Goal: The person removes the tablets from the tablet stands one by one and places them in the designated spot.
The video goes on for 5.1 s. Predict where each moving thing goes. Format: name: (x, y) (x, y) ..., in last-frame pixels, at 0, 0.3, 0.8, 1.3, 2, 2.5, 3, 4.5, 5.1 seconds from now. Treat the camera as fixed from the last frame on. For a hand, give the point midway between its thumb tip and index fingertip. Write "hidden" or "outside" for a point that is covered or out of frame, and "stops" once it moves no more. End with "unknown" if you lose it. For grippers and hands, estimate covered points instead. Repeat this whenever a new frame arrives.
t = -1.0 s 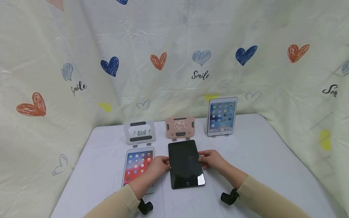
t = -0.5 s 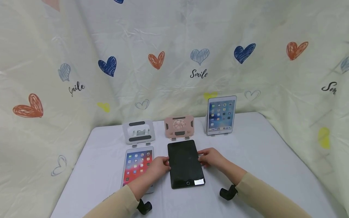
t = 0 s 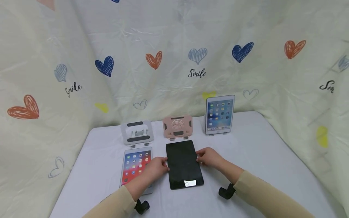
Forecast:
left hand: (174, 164) (173, 165) (173, 165) (173, 165) (172, 162) (172, 158) (177, 153) (190, 140) (196, 133)
right hand: (201, 158) (201, 159) (201, 159) (201, 159) (202, 157) (203, 156) (206, 151) (230, 136) (234, 128)

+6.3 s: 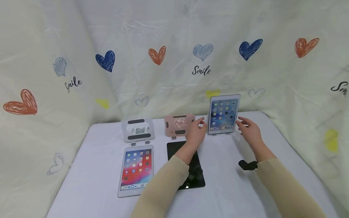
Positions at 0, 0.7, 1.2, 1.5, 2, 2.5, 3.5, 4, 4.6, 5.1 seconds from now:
white tablet with blue screen: (224, 114) (224, 114) (224, 114) (224, 114) (225, 115) (226, 116) (226, 115) (224, 114) (226, 116) (225, 123)
left hand: (210, 121) (214, 113) (216, 113) (216, 113) (216, 114) (216, 114) (216, 114) (214, 112) (215, 114) (213, 121)
right hand: (244, 119) (244, 112) (243, 111) (243, 111) (245, 111) (246, 112) (247, 112) (246, 111) (249, 112) (247, 117)

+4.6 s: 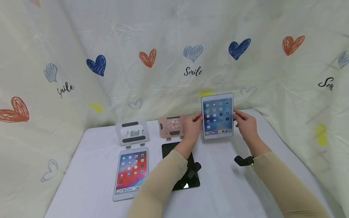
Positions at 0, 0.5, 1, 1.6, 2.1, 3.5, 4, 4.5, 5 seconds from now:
white tablet with blue screen: (218, 116) (217, 122) (218, 129) (219, 136) (223, 145) (230, 156) stops
left hand: (208, 114) (206, 120) (207, 127) (208, 133) (212, 142) (218, 156) (218, 157) stops
right hand: (240, 111) (238, 116) (239, 123) (239, 129) (241, 137) (246, 148) stops

